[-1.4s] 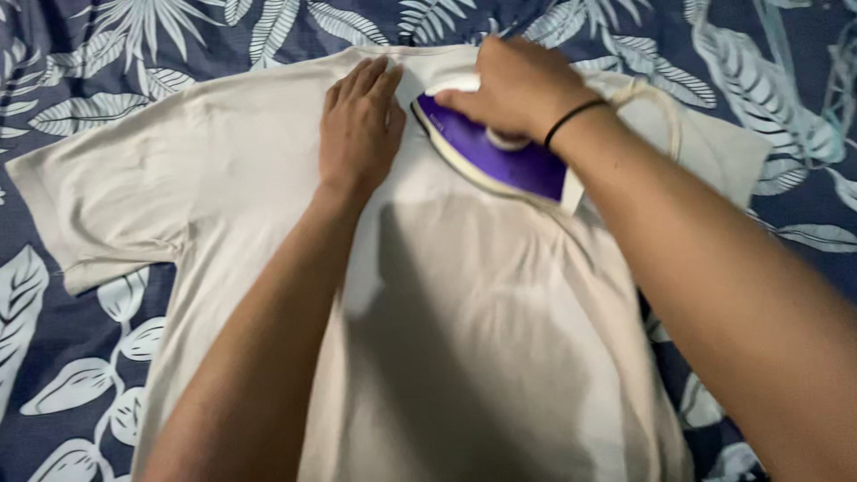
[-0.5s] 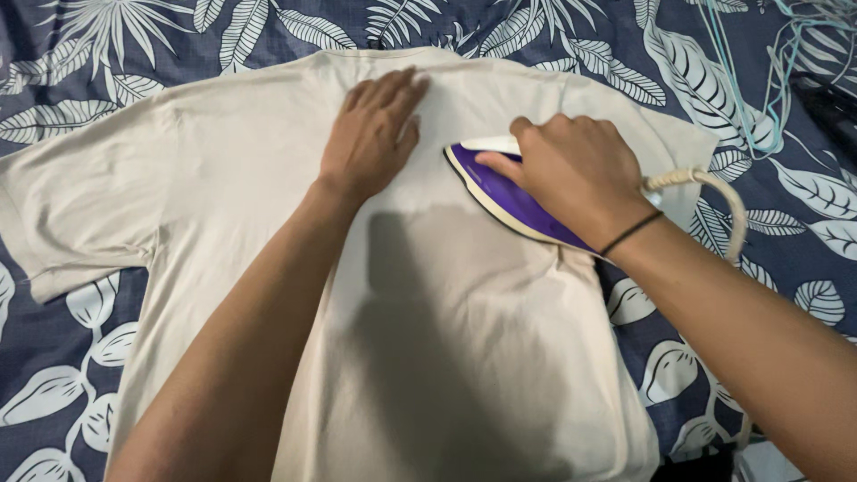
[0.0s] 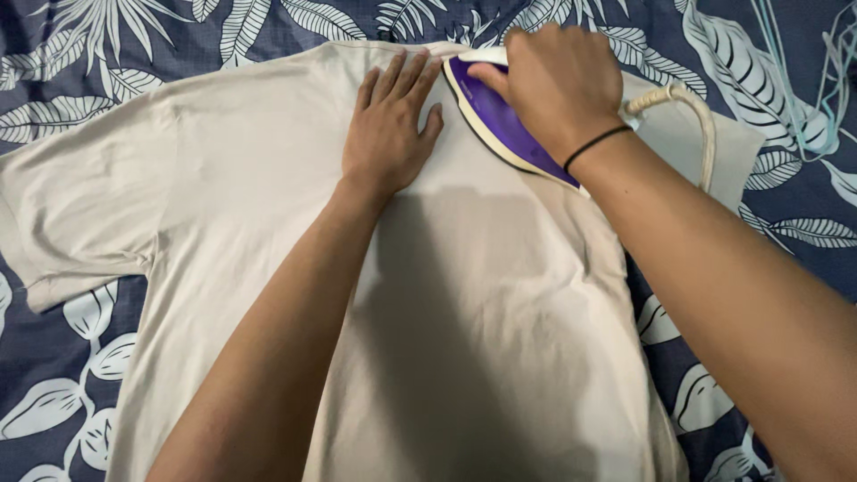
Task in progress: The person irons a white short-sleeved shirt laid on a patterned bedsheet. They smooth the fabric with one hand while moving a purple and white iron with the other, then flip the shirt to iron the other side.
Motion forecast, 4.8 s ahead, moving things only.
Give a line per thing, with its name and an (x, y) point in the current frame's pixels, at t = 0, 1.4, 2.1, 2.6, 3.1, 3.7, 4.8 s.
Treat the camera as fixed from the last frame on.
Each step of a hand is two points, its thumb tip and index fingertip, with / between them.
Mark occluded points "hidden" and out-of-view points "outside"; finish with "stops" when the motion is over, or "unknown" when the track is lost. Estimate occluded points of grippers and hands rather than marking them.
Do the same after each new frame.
purple and white iron: (522, 120) (719, 203) (744, 178) (755, 222) (747, 170) (787, 70) (739, 57)
left hand: (437, 110)/(433, 59) (567, 164)/(576, 109) (567, 154)/(573, 103) (577, 173)/(576, 113) (527, 168)/(537, 110) (498, 167)/(499, 111) (484, 181)/(486, 130)
right hand: (471, 77)/(521, 65) (637, 160)/(687, 137) (649, 129)/(696, 130) (657, 165)/(712, 153) (681, 119)/(748, 111) (798, 41)/(816, 31) (574, 165)/(580, 132)

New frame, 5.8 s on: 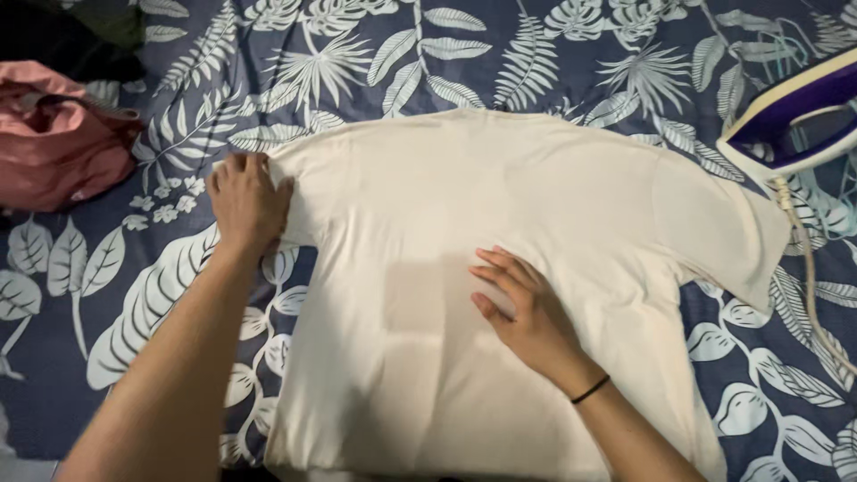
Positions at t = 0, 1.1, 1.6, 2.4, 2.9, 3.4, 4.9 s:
white short-sleeved shirt: (489, 281) (527, 317) (554, 305) (535, 175) (533, 193) (571, 184) (517, 2)
left hand: (293, 184)/(261, 158) (435, 320)/(424, 241) (337, 465)/(347, 431) (332, 178)/(346, 150) (381, 193)/(386, 204) (307, 143)/(307, 170) (330, 60)/(330, 79)
right hand: (476, 295)/(476, 271) (535, 184)/(505, 189) (679, 113)/(639, 101) (717, 182)/(716, 200) (669, 273)/(656, 270) (782, 127)/(732, 137) (661, 113)/(640, 111)

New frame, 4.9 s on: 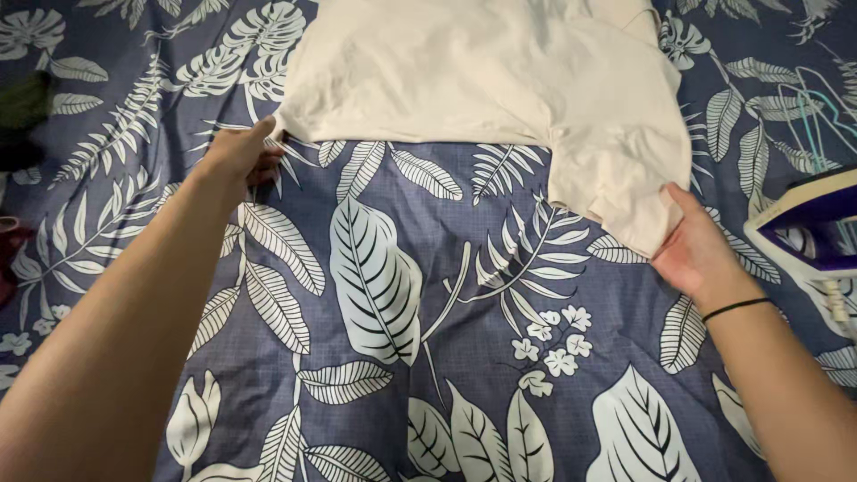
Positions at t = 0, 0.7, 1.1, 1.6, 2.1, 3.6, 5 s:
white short-sleeved shirt: (489, 74) (493, 80) (470, 100) (480, 117) (484, 128) (499, 168) (469, 135)
left hand: (272, 124)/(276, 143) (252, 128)/(249, 123) (204, 162)/(206, 160) (424, 236)/(413, 205) (560, 279)/(551, 213) (589, 300)/(579, 279) (546, 253)/(549, 208)
right hand: (668, 182)/(642, 176) (670, 196)/(648, 190) (716, 247)/(697, 242) (690, 273)/(686, 279) (690, 287)/(709, 285) (722, 288)/(717, 300) (682, 309)/(702, 273)

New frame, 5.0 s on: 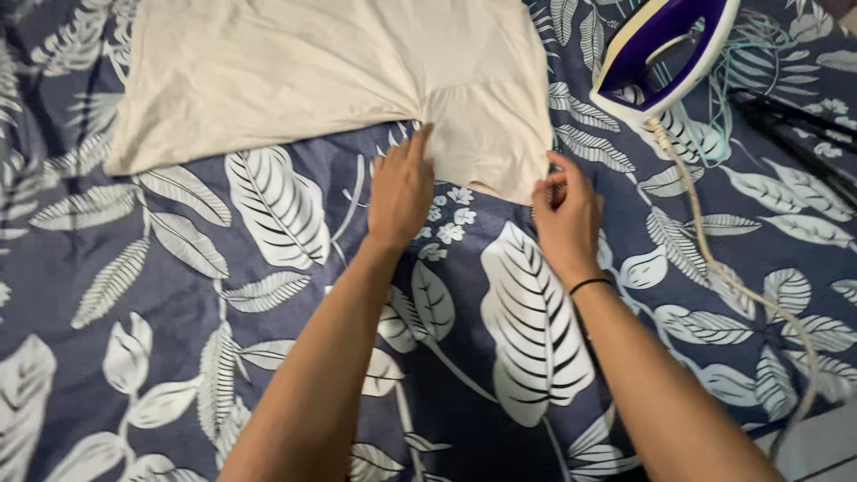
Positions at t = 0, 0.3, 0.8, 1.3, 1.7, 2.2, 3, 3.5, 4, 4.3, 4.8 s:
purple and white iron: (664, 56) (664, 56) (664, 56) (664, 56) (664, 56) (664, 56) (536, 97) (496, 159) (484, 121) (497, 136) (490, 181)
right hand: (538, 188)/(548, 157) (542, 189)/(554, 157) (462, 160)/(476, 108) (479, 160)/(509, 119) (490, 173)/(521, 133) (681, 75)/(719, 49) (523, 72)/(562, 66) (464, 138)/(510, 129) (459, 89)/(501, 76) (460, 107)/(502, 109) (448, 160)/(482, 152)

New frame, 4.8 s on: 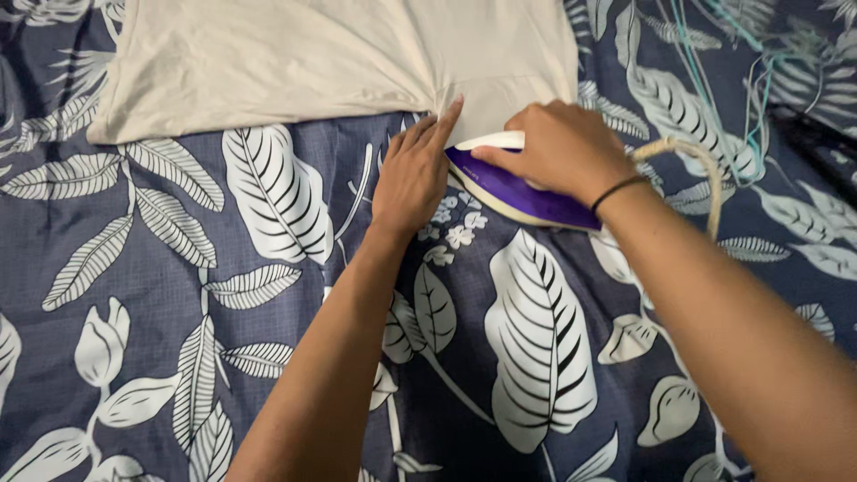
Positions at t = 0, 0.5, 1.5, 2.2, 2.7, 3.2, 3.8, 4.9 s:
purple and white iron: (529, 185) (522, 165) (560, 189) (568, 125) (582, 144) (558, 180) (531, 166) (520, 137)
left hand: (441, 155)/(454, 97) (439, 161)/(452, 96) (454, 154)/(451, 100) (455, 164)/(450, 104) (442, 146)/(446, 99) (445, 143)/(448, 111) (443, 143)/(444, 115) (440, 139)/(435, 117)
right hand: (476, 156)/(513, 149) (483, 127)/(530, 122) (515, 155)/(560, 161) (538, 83)/(584, 80) (537, 111)/(582, 115) (509, 157)/(553, 148) (493, 143)/(543, 120) (475, 105)/(522, 102)

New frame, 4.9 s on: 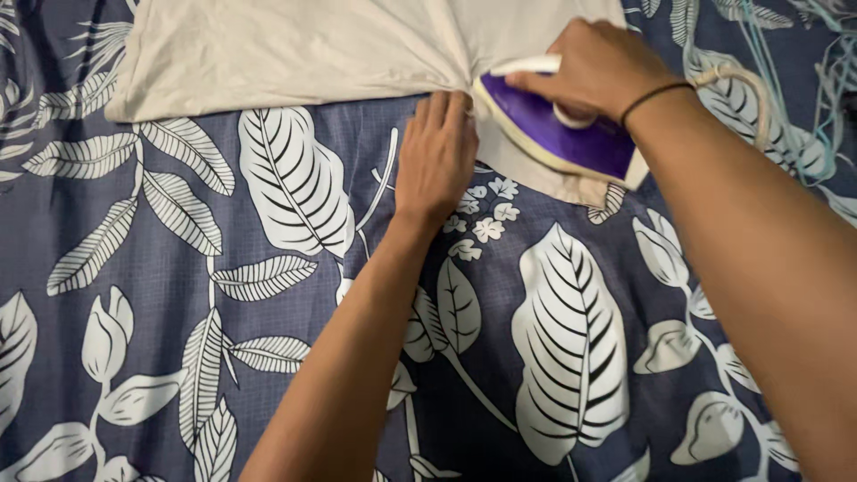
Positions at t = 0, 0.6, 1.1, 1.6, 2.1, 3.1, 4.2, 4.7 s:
purple and white iron: (560, 123) (556, 160) (535, 124) (555, 137) (549, 166) (618, 99) (752, 5) (751, 21)
left hand: (471, 124)/(467, 99) (462, 143)/(475, 69) (468, 148)/(478, 86) (464, 151)/(472, 77) (459, 147)/(480, 73) (467, 140)/(475, 96) (467, 135)/(469, 92) (459, 134)/(457, 87)
right hand: (511, 86)/(564, 84) (502, 128)/(549, 108) (502, 70)/(551, 68) (509, 87)/(557, 92) (506, 120)/(544, 109) (582, 47)/(625, 32) outside (801, 12)/outside

